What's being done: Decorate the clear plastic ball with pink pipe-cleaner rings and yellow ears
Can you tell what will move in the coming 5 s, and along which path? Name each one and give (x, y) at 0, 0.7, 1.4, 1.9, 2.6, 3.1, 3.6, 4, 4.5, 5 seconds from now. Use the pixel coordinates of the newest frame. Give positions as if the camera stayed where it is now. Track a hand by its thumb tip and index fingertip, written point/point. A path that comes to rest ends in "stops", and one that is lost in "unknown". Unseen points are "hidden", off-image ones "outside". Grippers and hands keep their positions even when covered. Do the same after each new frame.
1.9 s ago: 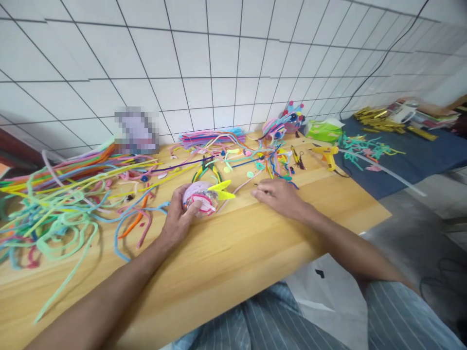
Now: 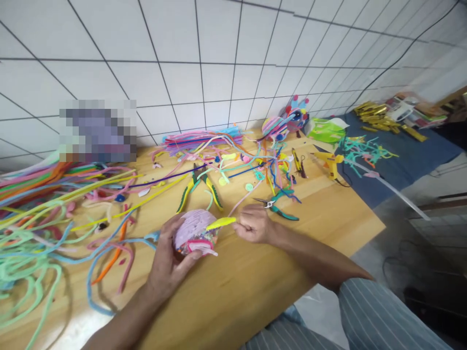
clear plastic ball with pink rings and yellow ears: (196, 234) (201, 218) (202, 222) (202, 208) stops
left hand: (198, 247)/(184, 220) (203, 230)/(190, 206) (205, 234)/(188, 204) (244, 299)/(245, 276) (199, 254)/(198, 254) (145, 241)/(153, 245) (88, 295)/(46, 278) (205, 248)/(203, 248) (259, 262)/(244, 257) (263, 274)/(245, 235)
right hand: (231, 222)/(247, 232) (225, 231)/(224, 235) (220, 238)/(214, 229) unknown

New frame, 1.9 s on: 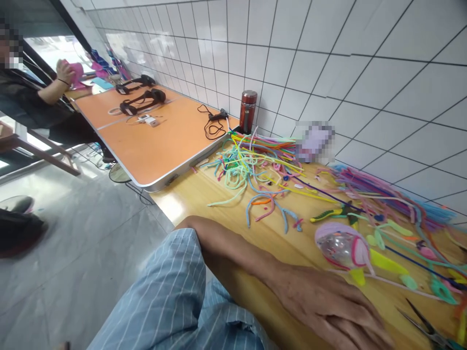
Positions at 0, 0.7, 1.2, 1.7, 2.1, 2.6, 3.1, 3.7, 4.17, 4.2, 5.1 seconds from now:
clear plastic ball with pink rings and yellow ears: (341, 246) (341, 246) (341, 246) (341, 246) (341, 246) (341, 246) (341, 246) (341, 246) (349, 243) (349, 243) (350, 256)
left hand: outside/(362, 344) (354, 270)/(333, 265) (343, 222)/(324, 226) (309, 217)/(300, 193) (378, 276)/(347, 269) outside/(390, 332) outside/(417, 320) (396, 331)/(360, 321) (357, 244)/(362, 225) (355, 245)/(359, 227) (345, 256)/(348, 238)

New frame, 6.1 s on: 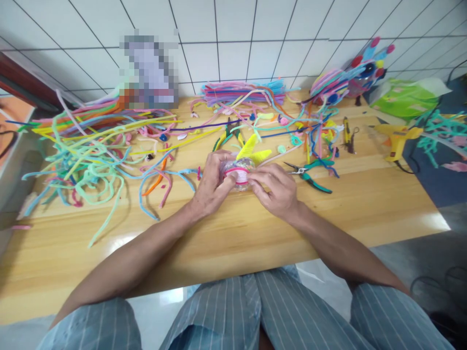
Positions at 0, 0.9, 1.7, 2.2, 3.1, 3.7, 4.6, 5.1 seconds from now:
left hand: (235, 174)/(234, 160) (234, 171)/(231, 159) (235, 170)/(231, 159) (241, 176)/(232, 158) (238, 174)/(228, 158) (238, 181)/(234, 161) (241, 182)/(231, 161) (252, 178)/(234, 158)

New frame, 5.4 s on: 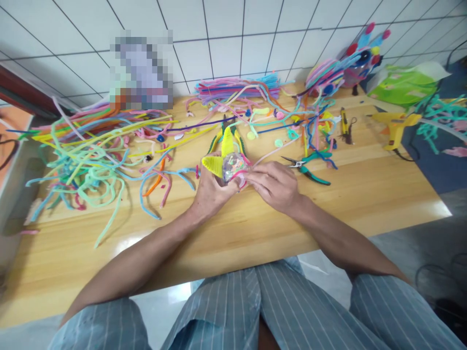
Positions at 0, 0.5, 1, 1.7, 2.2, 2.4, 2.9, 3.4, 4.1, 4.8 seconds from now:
clear plastic ball with pink rings and yellow ears: (234, 169) (235, 168) (235, 168) (238, 169) (242, 168) (240, 171) stops
left hand: (245, 177)/(230, 159) (244, 173)/(225, 151) (242, 171)/(227, 156) (203, 166)/(222, 164) (221, 157)/(213, 149) (211, 152)/(207, 140) (238, 179)/(242, 166) (242, 181)/(245, 168) (241, 181)/(243, 170) (241, 180)/(240, 170)
right hand: (249, 179)/(241, 179) (242, 187)/(240, 185) (243, 182)/(241, 182) (248, 176)/(245, 175) (254, 171)/(251, 170) (252, 174)/(248, 175) (247, 180)/(245, 181) (251, 177)/(247, 178) (251, 181)/(247, 183) (249, 183)/(244, 183)

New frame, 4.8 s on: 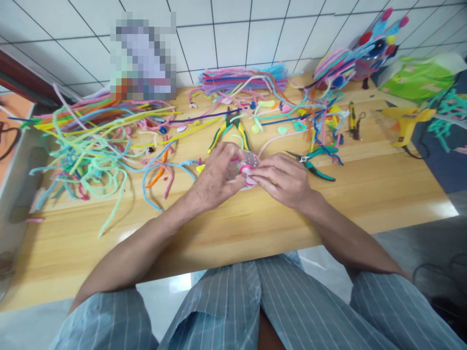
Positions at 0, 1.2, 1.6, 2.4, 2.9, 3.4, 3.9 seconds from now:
left hand: (244, 174)/(244, 163) (239, 172)/(239, 161) (238, 172)/(238, 160) stops

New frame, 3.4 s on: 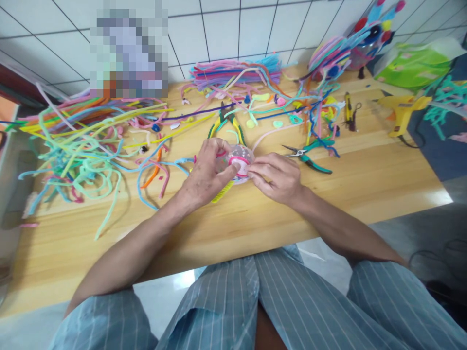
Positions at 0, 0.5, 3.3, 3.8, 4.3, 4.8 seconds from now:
yellow hot glue gun: (404, 108) (404, 108) hidden (285, 161) (283, 163) (279, 169)
left hand: (239, 164)/(229, 155) (239, 167)/(230, 155) (236, 162)/(231, 144) (236, 164)/(233, 157) (237, 164)/(232, 167) (238, 167)/(233, 167)

